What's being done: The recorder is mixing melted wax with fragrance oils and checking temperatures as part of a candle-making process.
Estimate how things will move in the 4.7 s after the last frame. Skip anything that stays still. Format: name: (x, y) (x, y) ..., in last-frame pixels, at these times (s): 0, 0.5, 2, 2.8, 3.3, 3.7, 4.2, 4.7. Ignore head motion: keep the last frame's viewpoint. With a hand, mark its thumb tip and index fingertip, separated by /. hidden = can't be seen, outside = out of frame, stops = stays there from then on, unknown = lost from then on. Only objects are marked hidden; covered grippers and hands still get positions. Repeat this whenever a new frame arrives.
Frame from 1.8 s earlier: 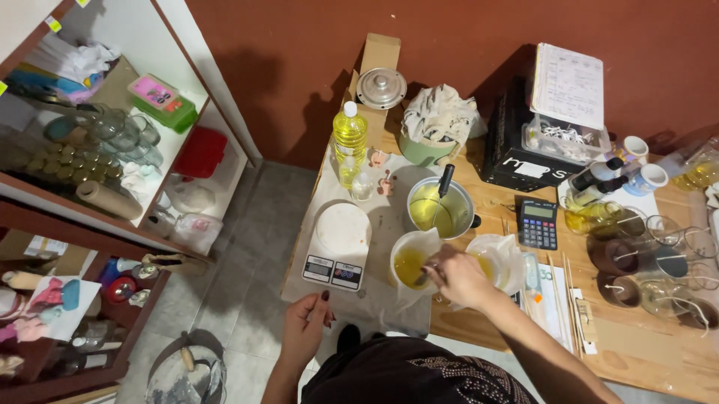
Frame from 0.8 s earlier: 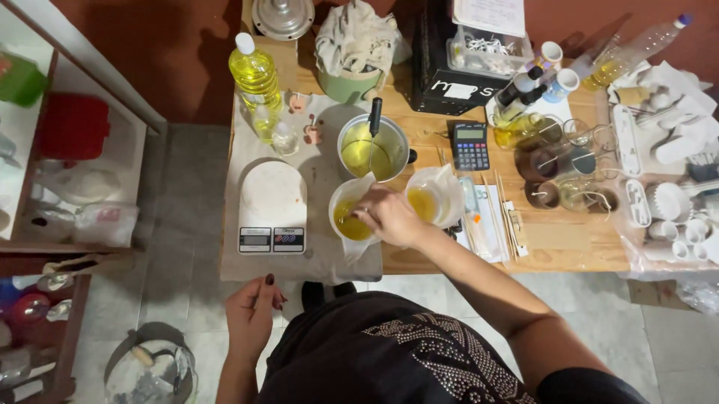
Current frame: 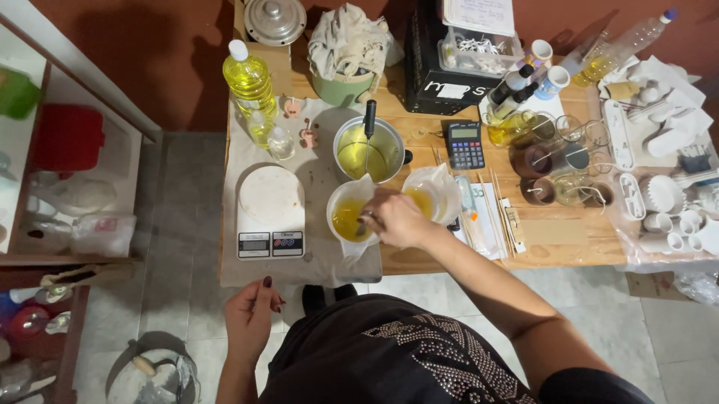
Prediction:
metal stirring knife: (363, 226) (364, 202) (358, 215) (358, 217) (357, 222) (358, 233) stops
left hand: (268, 283)/(278, 299) (270, 281)/(279, 298) (275, 281)/(282, 302) (274, 283)/(281, 304) (275, 282)/(283, 302) (274, 281)/(282, 301) (285, 286)/(288, 306) (281, 288)/(289, 305)
right hand: (364, 221)/(362, 219) (367, 204)/(370, 205) (364, 217)/(363, 212) (366, 219)/(364, 214) (368, 236)/(361, 222) (381, 270)/(375, 227) (370, 277)/(364, 281) (364, 279)/(365, 282)

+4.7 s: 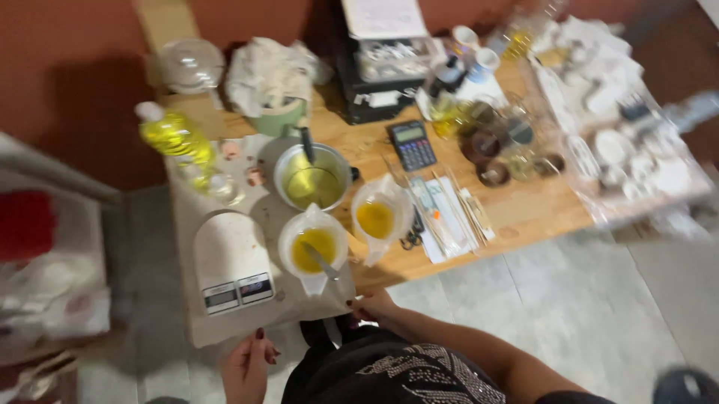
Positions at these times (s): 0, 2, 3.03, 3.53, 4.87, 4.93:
right hand: (346, 303)/(349, 305) outside unknown

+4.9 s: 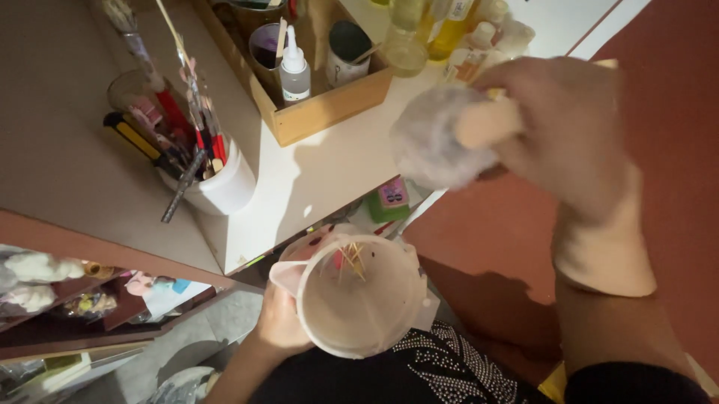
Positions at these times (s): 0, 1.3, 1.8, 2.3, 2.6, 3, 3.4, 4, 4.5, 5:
empty pinkish plastic measuring jug: (351, 292) (347, 293) (357, 298) (351, 307) (354, 308) (359, 312) (362, 314) (351, 311) (352, 311) (323, 298)
clear plastic tub with toothpicks: (359, 294) (371, 291) (336, 129) (292, 143) (282, 152) (301, 166) (301, 166) (301, 166) (333, 144) hidden
wide flat wooden stick: (511, 114) (350, 206) (338, 13) (293, 54) (285, 71) (438, 120) (373, 88) (271, 102) (285, 30) hidden
crumpled clear plastic bag: (440, 137) (365, 135) (365, 135) (365, 135) (365, 135) (401, 106) (299, 165) (299, 165) (333, 134) hidden
left hand: (351, 303)/(338, 246) (347, 338)/(316, 242) (350, 319)/(323, 258) (349, 319)/(322, 256) (352, 322)/(324, 258) (358, 336)/(332, 263) (364, 338)/(336, 266) (355, 337)/(325, 264) (359, 341)/(334, 266) (329, 316)/(303, 246)
right hand: (476, 117)/(481, 91) (347, 226)/(329, 224) (355, 33)/(332, 13) (309, 66)/(311, 53) (300, 85)/(305, 77) (406, 128)/(419, 111) (364, 117)/(378, 95) (353, 183)/(353, 78) (358, 160)/(371, 117) (193, 4)/(203, 13)

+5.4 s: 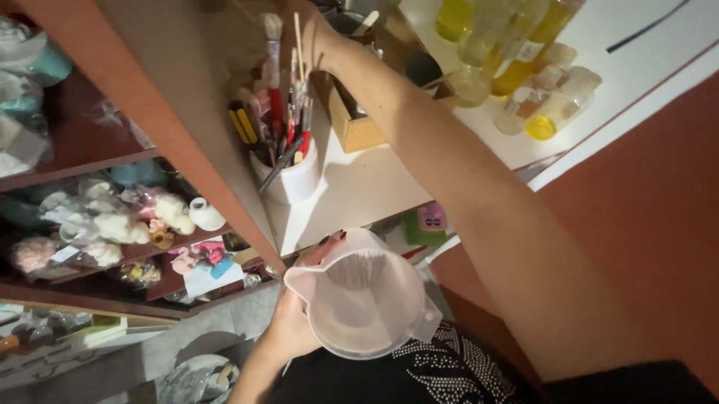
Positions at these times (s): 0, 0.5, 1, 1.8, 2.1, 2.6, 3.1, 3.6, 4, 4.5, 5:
empty pinkish plastic measuring jug: (362, 295) (379, 310) (421, 384) outside outside outside outside outside outside stops
left hand: (360, 316)/(342, 253) (381, 322)/(377, 248) outside/(450, 375) outside outside outside outside outside outside outside outside
right hand: (280, 48)/(284, 43) (453, 85)/(443, 78) outside outside outside outside outside outside outside outside outside

